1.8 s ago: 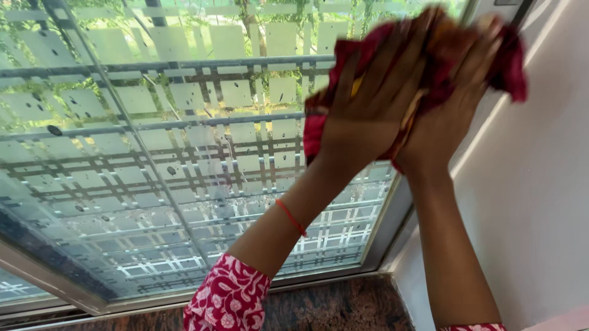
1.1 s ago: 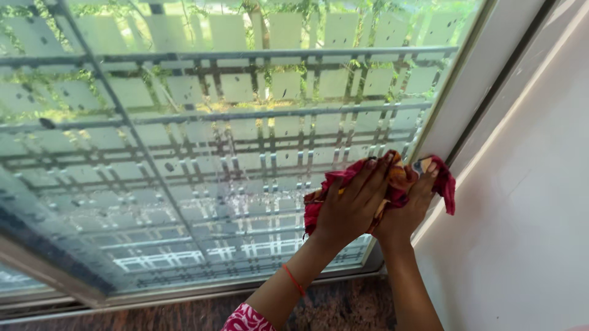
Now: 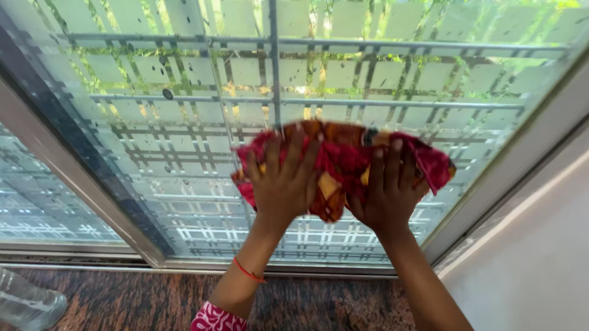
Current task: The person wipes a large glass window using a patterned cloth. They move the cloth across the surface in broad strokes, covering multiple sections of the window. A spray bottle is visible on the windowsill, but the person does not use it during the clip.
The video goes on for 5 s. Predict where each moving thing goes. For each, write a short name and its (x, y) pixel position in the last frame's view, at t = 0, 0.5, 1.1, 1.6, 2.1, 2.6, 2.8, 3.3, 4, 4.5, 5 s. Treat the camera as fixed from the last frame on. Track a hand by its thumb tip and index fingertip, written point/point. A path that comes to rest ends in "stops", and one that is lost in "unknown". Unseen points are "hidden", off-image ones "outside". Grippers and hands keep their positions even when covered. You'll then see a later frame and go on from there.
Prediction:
red and orange floral cloth: (342, 167) (309, 178) (189, 173) (62, 93) (97, 171) (148, 216) (142, 159) (238, 176) (319, 103) (387, 148) (446, 108)
left hand: (316, 164)/(316, 138) (299, 181)/(301, 155) (178, 176)/(176, 159) (47, 102)/(44, 88) (105, 182)/(103, 169) (145, 221)/(145, 205) (132, 169)/(129, 146) (222, 184)/(222, 156) (302, 119)/(294, 72) (368, 167)/(368, 129) (434, 125)/(445, 84)
right hand: (349, 182)/(382, 146) (302, 183)/(338, 149) (193, 187)/(198, 155) (71, 113)/(81, 70) (88, 180)/(77, 146) (145, 222)/(141, 197) (148, 171)/(142, 133) (247, 186)/(274, 156) (312, 111)/(359, 49) (381, 155)/(447, 119) (429, 121)/(467, 75)

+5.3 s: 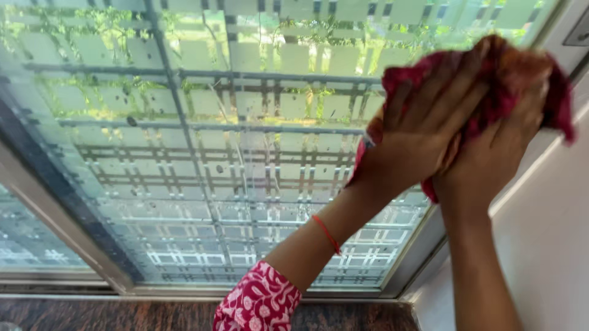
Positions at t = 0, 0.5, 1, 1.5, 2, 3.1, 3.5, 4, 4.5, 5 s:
red and orange floral cloth: (474, 106) (441, 201) (479, 141) (462, 162) (407, 232) (401, 210) (359, 238) (248, 202) (232, 245) (115, 136)
left hand: (461, 120)/(481, 77) (433, 211)/(450, 179) (468, 158)/(489, 119) (453, 176)/(473, 139) (400, 240)/(421, 221) (396, 214)/(409, 185) (348, 251)/(360, 228) (241, 207)/(226, 173) (211, 252)/(207, 228) (86, 147)/(61, 111)
right hand: (454, 111)/(512, 78) (420, 201)/(461, 172) (475, 155)/(504, 123) (456, 170)/(486, 148) (394, 245)/(426, 218) (393, 223)/(443, 206) (357, 246)/(407, 225) (258, 213)/(287, 179) (239, 261)/(274, 235) (124, 159)/(159, 120)

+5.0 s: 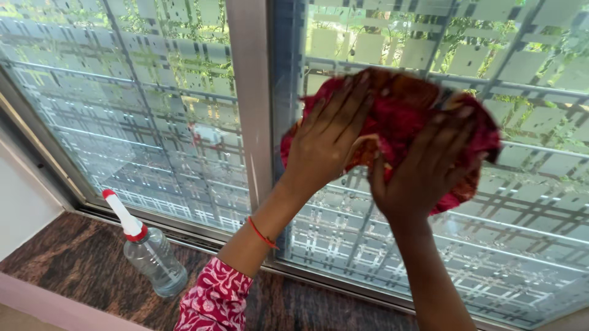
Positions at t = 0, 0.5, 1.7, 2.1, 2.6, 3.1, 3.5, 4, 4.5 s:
red and orange floral cloth: (391, 131) (330, 229) (288, 191) (293, 218) (375, 121) (361, 204) (515, 84) (536, 221) outside
left hand: (366, 137)/(364, 103) (318, 227)/(321, 205) (271, 203)/(268, 178) (275, 226)/(273, 208) (363, 127)/(359, 87) (342, 209)/(327, 182) (475, 108)/(463, 55) (521, 227)/(515, 196) outside
right hand: (379, 152)/(434, 121) (326, 235)/(344, 213) (275, 205)/(281, 179) (292, 235)/(285, 210) (367, 135)/(397, 94) (367, 215)/(369, 187) (496, 121)/(577, 56) (524, 232)/(571, 205) outside

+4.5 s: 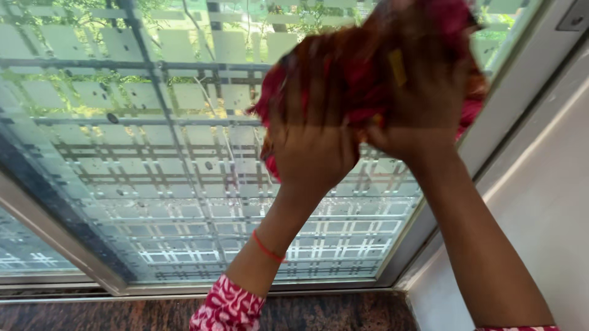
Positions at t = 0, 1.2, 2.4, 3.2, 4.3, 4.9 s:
red and orange floral cloth: (368, 83) (462, 108) (443, 151) (407, 155) (108, 67) (61, 178)
left hand: (346, 114)/(334, 73) (437, 125)/(459, 79) (428, 163)/(437, 129) (391, 175)/(393, 135) (83, 106)/(58, 53) (30, 193)/(23, 164)
right hand: (349, 110)/(385, 40) (455, 103)/(525, 73) (437, 140)/(499, 117) (390, 166)/(452, 123) (111, 102)/(133, 24) (70, 194)/(56, 154)

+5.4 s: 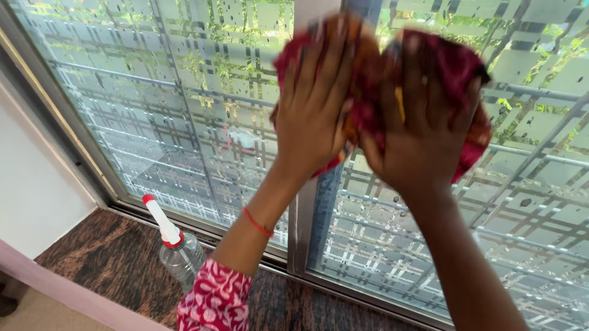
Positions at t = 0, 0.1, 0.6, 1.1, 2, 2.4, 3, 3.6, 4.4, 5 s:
red and orange floral cloth: (377, 97) (370, 143) (350, 209) (355, 171) (329, 268) (360, 262) (492, 169) (475, 248) (507, 262) outside
left hand: (349, 99)/(346, 53) (338, 147)/(338, 110) (323, 216)/(328, 192) (333, 175)/(324, 142) (318, 272)/(311, 251) (346, 267)/(336, 240) (449, 182)/(453, 140) (456, 255)/(455, 225) (475, 268)/(481, 236) outside
right hand: (361, 118)/(389, 71) (360, 154)/(383, 115) (346, 217)/(352, 191) (350, 180)/(369, 144) (333, 281)/(337, 257) (358, 277)/(376, 253) (464, 195)/(553, 147) (453, 263)/(530, 249) (511, 287)/(563, 253) outside

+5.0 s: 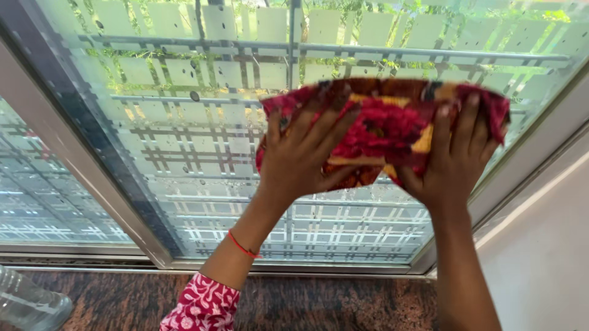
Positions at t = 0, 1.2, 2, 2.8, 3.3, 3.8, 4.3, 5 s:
red and orange floral cloth: (382, 131) (368, 208) (431, 88) outside outside (441, 28) outside outside
left hand: (362, 162)/(355, 108) (363, 226)/(349, 189) (404, 123)/(397, 49) outside outside (406, 76)/outside outside unknown
right hand: (391, 153)/(444, 107) (375, 227)/(408, 192) (445, 103)/(527, 33) outside outside (455, 45)/outside outside unknown

